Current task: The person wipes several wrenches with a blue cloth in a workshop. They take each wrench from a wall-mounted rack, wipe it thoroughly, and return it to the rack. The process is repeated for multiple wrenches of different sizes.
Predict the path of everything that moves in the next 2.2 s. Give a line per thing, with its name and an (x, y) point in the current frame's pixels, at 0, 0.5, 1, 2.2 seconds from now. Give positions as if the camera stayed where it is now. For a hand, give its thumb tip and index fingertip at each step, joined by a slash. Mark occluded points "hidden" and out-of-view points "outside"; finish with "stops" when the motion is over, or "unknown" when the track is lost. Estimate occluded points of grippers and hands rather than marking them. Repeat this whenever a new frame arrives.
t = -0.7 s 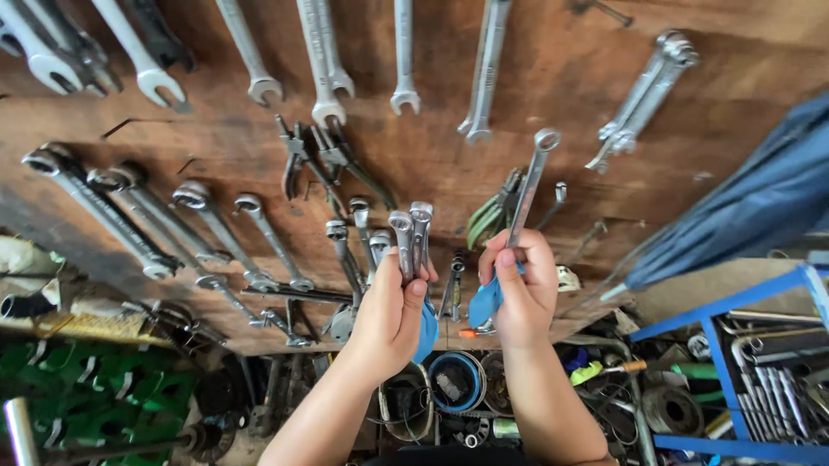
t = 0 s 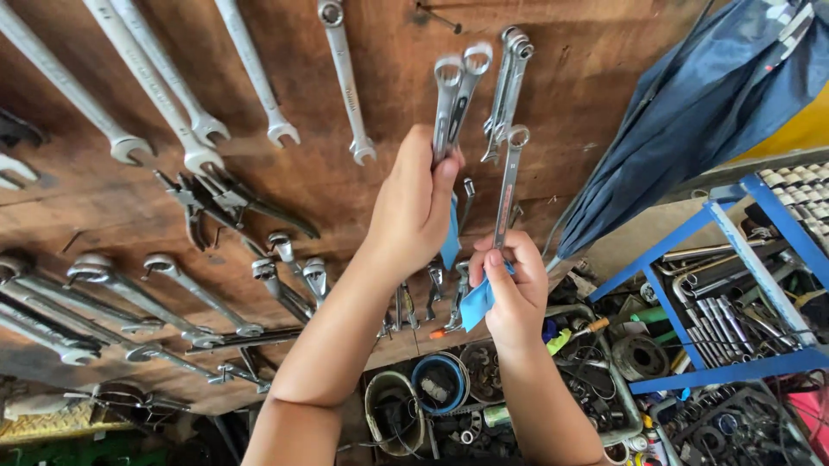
pair of silver combination wrenches: (453, 110) (447, 66) (445, 55) (408, 59)
single slim silver wrench: (508, 194) (490, 204) (484, 206) (473, 214)
blue cloth: (451, 238) (452, 208) (449, 213) hidden
left hand: (451, 160)/(447, 153) (452, 118)/(445, 113) (449, 114)/(431, 105) (424, 111)/(402, 102)
right hand: (491, 254)/(483, 247) (481, 259)/(471, 253) (478, 261)/(468, 254) (473, 266)/(463, 261)

